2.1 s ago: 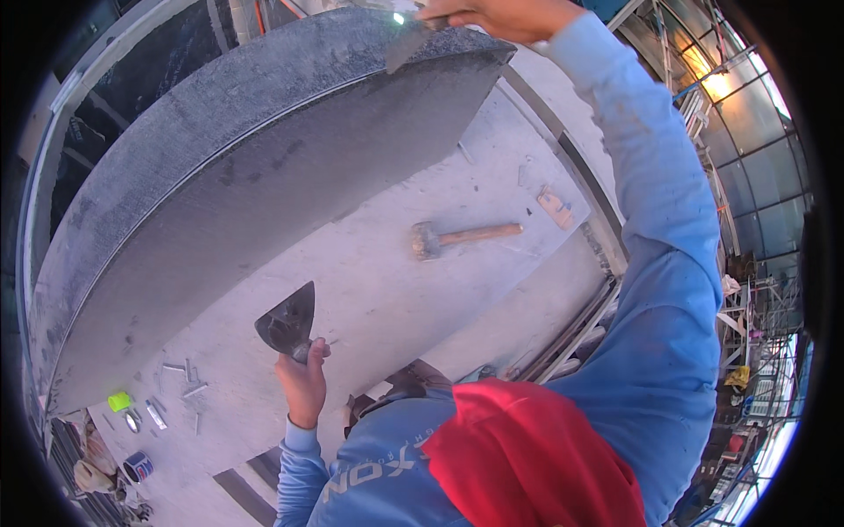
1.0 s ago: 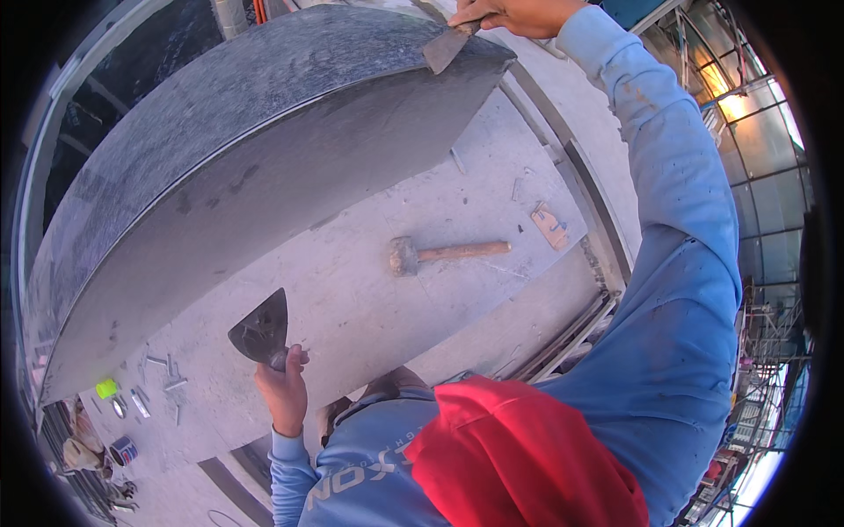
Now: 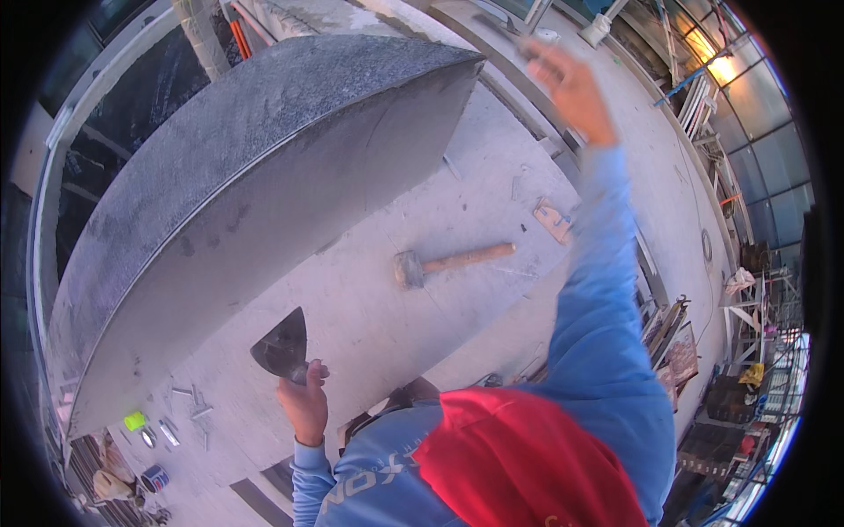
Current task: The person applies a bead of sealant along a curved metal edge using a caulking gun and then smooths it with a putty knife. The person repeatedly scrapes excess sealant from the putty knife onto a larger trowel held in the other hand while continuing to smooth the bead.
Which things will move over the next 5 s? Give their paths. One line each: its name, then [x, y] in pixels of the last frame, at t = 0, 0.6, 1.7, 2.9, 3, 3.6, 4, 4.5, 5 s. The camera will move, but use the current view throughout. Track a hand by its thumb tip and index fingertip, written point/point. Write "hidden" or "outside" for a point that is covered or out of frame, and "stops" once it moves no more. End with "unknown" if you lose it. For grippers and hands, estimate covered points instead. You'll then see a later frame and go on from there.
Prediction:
narrow putty knife: [512, 37] [433, 110] [418, 115] [468, 105] [469, 99] [487, 109] [437, 105] [395, 182] [456, 104]
wide triangular trowel: [286, 350] [273, 364] [248, 384] [238, 394] [241, 392] [260, 368] [271, 365] [266, 391] [300, 377]
left hand: [315, 362]/[311, 364] [303, 376]/[301, 379] [275, 396]/[275, 400] [265, 403]/[265, 404] [268, 403]/[269, 404] [289, 382]/[288, 384] [300, 379]/[300, 382] [291, 402]/[290, 403] [332, 381]/[332, 384]
right hand: [523, 68]/[524, 44] [426, 125]/[435, 113] [408, 132]/[425, 115] [465, 114]/[466, 106] [464, 109]/[466, 102] [482, 120]/[484, 113] [430, 123]/[439, 109] [410, 207]/[407, 173] [446, 128]/[462, 106]

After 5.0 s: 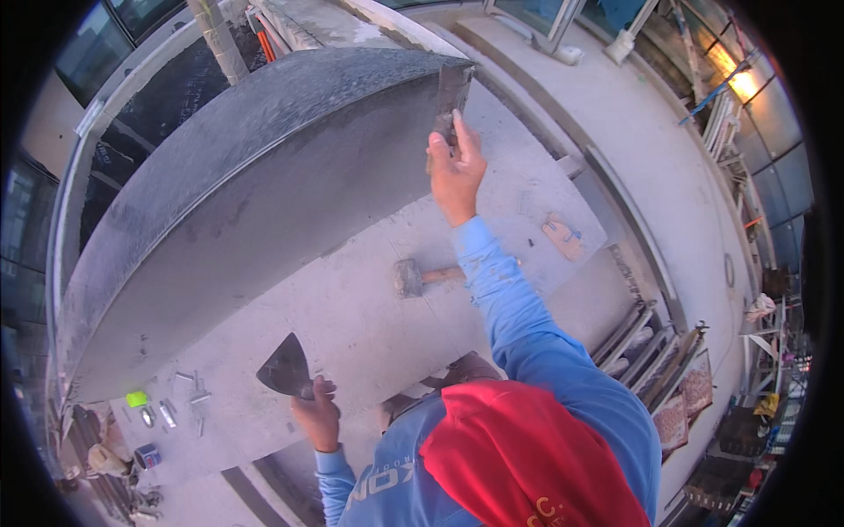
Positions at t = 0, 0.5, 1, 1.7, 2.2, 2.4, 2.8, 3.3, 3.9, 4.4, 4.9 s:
narrow putty knife: [447, 112] [406, 114] [448, 105] [364, 111] [343, 80] [379, 65] [426, 53] [472, 28] [474, 106] [401, 134] [346, 164]
wide triangular trowel: [287, 370] [304, 372] [298, 367] [293, 371] [325, 362] [333, 351] [350, 328] [362, 320] [350, 311] [302, 368] [266, 402]
left hand: [317, 377]/[318, 381] [336, 378]/[335, 384] [328, 373]/[328, 379] [325, 376]/[323, 380] [355, 361]/[357, 368] [363, 352]/[365, 358] [384, 329]/[381, 337] [396, 322]/[391, 329] [384, 320]/[379, 327] [331, 376]/[327, 379] [292, 409]/[291, 410]
right hand: [436, 136]/[454, 114] [394, 140]/[409, 117] [433, 129]/[445, 113] [395, 122]/[373, 99] [370, 47]/[342, 62] [410, 37]/[379, 50] [449, 36]/[426, 39] [497, 19]/[477, 15] [476, 124]/[474, 112] [399, 153]/[406, 134] [349, 188]/[354, 165]

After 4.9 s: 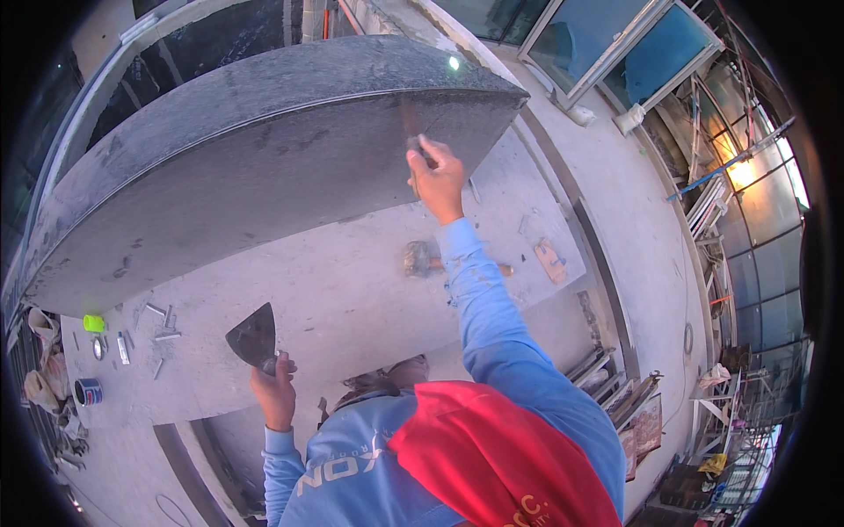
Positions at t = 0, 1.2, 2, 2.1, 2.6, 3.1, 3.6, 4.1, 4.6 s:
narrow putty knife: [413, 136] [467, 118] [432, 128] [423, 138] [423, 196] [274, 227] [179, 316] [238, 230] [350, 239]
wide triangular trowel: [256, 341] [312, 303] [328, 294] [329, 291] [343, 254] [241, 322] [161, 362] [156, 322] [262, 261]
left hand: [282, 354]/[279, 356] [340, 318]/[335, 325] [356, 309]/[349, 315] [357, 308]/[350, 314] [364, 293]/[339, 284] [248, 369]/[250, 372] [160, 403]/[167, 384] [159, 371]/[180, 359] [251, 319]/[285, 308]
right hand: [411, 154]/[417, 139] [475, 127]/[471, 120] [444, 138]/[441, 131] [436, 144]/[433, 137] [433, 194]/[422, 203] [298, 234]/[278, 223] [202, 325]/[174, 311] [243, 275]/[239, 246] [365, 264]/[340, 264]

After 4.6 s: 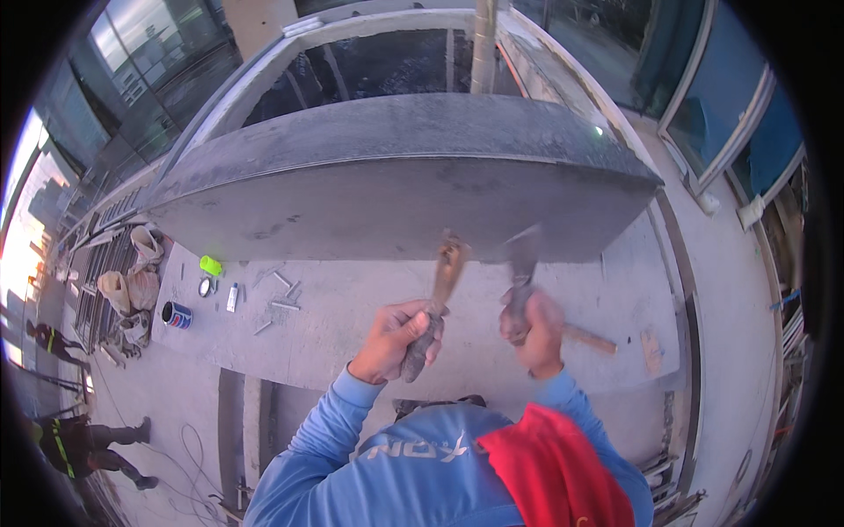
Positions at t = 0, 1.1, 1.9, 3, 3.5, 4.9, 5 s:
narrow putty knife: [521, 279] [647, 202] [575, 230] [626, 156] [656, 167] [605, 205] [600, 205]
wide triangular trowel: [447, 274] [441, 295] [425, 300] [483, 308] [524, 289] [461, 308] [455, 308]
left hand: [426, 316]/[449, 318] [435, 328]/[435, 329] [418, 327]/[423, 328] [488, 334]/[484, 337] [530, 314]/[519, 324] [457, 334]/[456, 339] [448, 334]/[449, 340]
right hand: [527, 302]/[505, 297] [631, 211]/[643, 206] [578, 242]/[585, 219] [644, 158]/[627, 148] [673, 169]/[658, 158] [590, 215]/[602, 207] [586, 216]/[598, 207]

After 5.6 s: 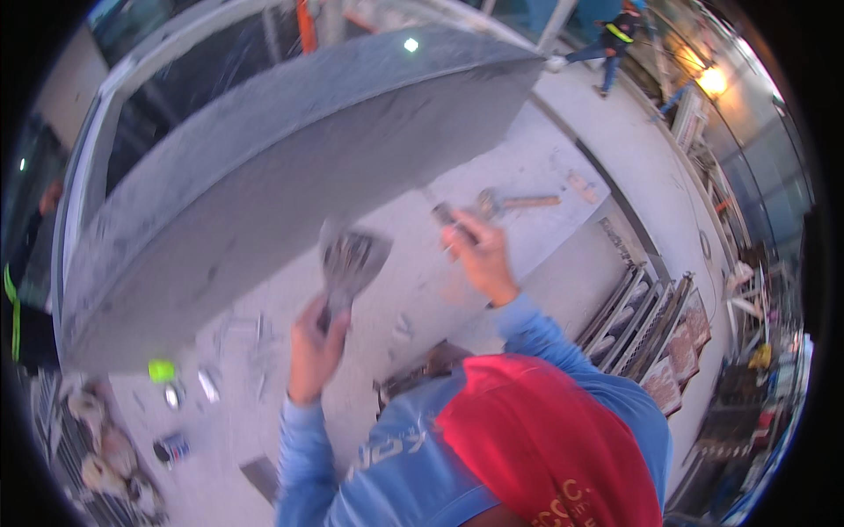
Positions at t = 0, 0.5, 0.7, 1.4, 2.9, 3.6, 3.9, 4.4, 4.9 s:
narrow putty knife: [440, 211] [424, 230] [421, 243] [482, 135] [464, 93] [445, 96] [427, 116] [422, 103] [435, 124]
wide triangular trowel: [350, 266] [349, 252] [340, 260] [261, 305] [294, 317] [291, 322] [292, 323] [304, 326] [290, 329]
left hand: [347, 312]/[339, 293] [327, 302]/[312, 274] [327, 316]/[312, 285] [279, 346]/[280, 341] [314, 356]/[315, 352] [313, 360]/[314, 357] [315, 361]/[314, 355] [323, 358]/[326, 361] [315, 369]/[317, 369]
right hand: [446, 229]/[445, 210] [455, 247]/[443, 224] [452, 256]/[437, 236] [494, 140]/[480, 135] [459, 105]/[467, 94] [439, 112]/[450, 98] [424, 134]/[434, 116] [409, 122]/[424, 103] [422, 141]/[435, 124]

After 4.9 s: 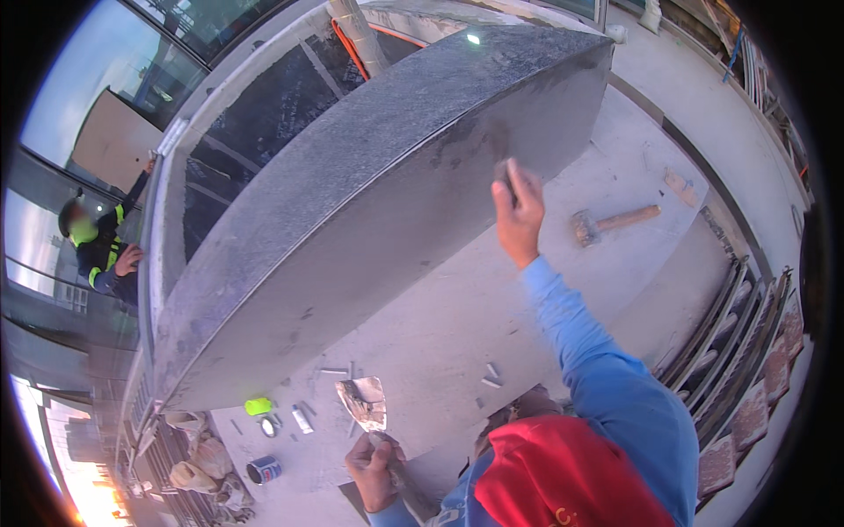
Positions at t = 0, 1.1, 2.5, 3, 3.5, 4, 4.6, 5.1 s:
narrow putty knife: [502, 162] [467, 294] [559, 102] [573, 104] [567, 131] [525, 150] [513, 143] [492, 158]
wide triangular trowel: [365, 406] [387, 318] [389, 339] [403, 329] [396, 324] [388, 341] [390, 345] [393, 350]
left hand: [387, 443]/[391, 441] [410, 366]/[405, 368] [411, 376]/[413, 378] [425, 366]/[429, 370] [419, 360]/[420, 366] [412, 376]/[416, 380] [415, 379]/[418, 383] [417, 383]/[422, 387]
right hand: [492, 185]/[502, 162] [498, 303]/[478, 287] [559, 117]/[561, 106] [572, 123]/[569, 113] [558, 143]/[561, 128] [525, 164]/[531, 142] [513, 164]/[522, 140] [492, 178]/[501, 152]

